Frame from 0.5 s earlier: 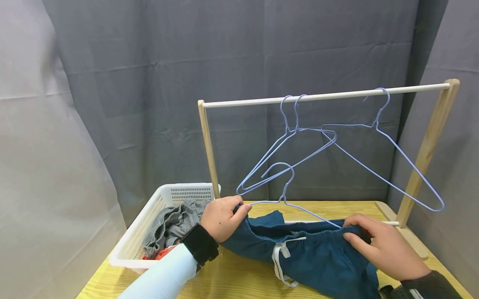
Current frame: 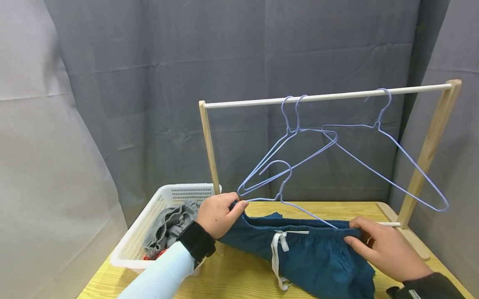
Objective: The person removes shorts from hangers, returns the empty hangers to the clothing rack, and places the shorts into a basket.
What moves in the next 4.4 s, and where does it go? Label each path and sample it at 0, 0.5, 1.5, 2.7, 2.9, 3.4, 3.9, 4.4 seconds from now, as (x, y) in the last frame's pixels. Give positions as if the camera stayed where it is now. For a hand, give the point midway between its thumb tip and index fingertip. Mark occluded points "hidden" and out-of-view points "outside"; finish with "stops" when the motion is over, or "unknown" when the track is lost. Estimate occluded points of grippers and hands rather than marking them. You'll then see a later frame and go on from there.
teal shorts with white drawstring: (303, 252) (302, 251) (299, 254) (298, 259) (294, 264) (291, 265) stops
light blue wire hanger: (281, 208) (276, 204) (273, 198) (276, 202) (277, 203) (279, 209) (279, 212) (276, 212)
right hand: (350, 233) (360, 237) (353, 242) (336, 233) (342, 229) (356, 216) (344, 223) (346, 228)

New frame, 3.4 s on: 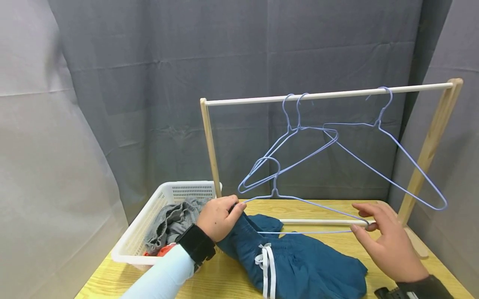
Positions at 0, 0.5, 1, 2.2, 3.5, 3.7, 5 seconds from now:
teal shorts with white drawstring: (290, 262) (290, 262) (289, 263) (282, 261) stops
light blue wire hanger: (279, 207) (279, 210) (277, 210) (294, 202) (307, 198) (307, 199) (335, 178)
left hand: (247, 208) (246, 209) (243, 208) (231, 201) (237, 209) (236, 205) (224, 206)
right hand: (356, 214) (344, 220) (346, 226) (365, 220) (380, 218) (380, 218) (409, 205)

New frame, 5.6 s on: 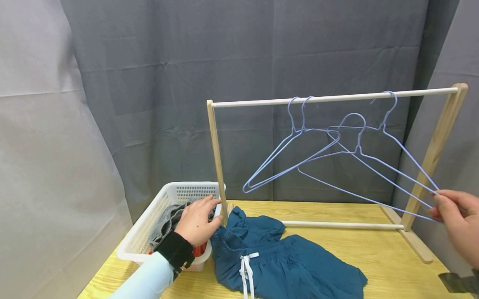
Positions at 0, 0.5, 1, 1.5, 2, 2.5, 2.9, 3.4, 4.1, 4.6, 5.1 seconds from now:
light blue wire hanger: (358, 167) (373, 148) (376, 132) (352, 144) stops
right hand: (437, 195) (450, 180) (449, 165) (411, 178) (396, 192) (387, 206) (373, 215) (357, 226) (352, 231) (344, 233) (318, 235)

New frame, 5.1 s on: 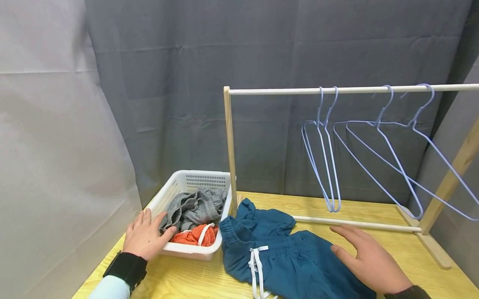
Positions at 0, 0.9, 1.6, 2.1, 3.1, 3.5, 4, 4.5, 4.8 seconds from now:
teal shorts with white drawstring: (289, 256) (289, 256) (283, 258) (283, 258) (282, 261) (281, 263) (275, 264) (270, 263) (264, 255)
right hand: (333, 234) (280, 237) (266, 240) (267, 243) (269, 246) (268, 247) (270, 245) (273, 238) (274, 232)

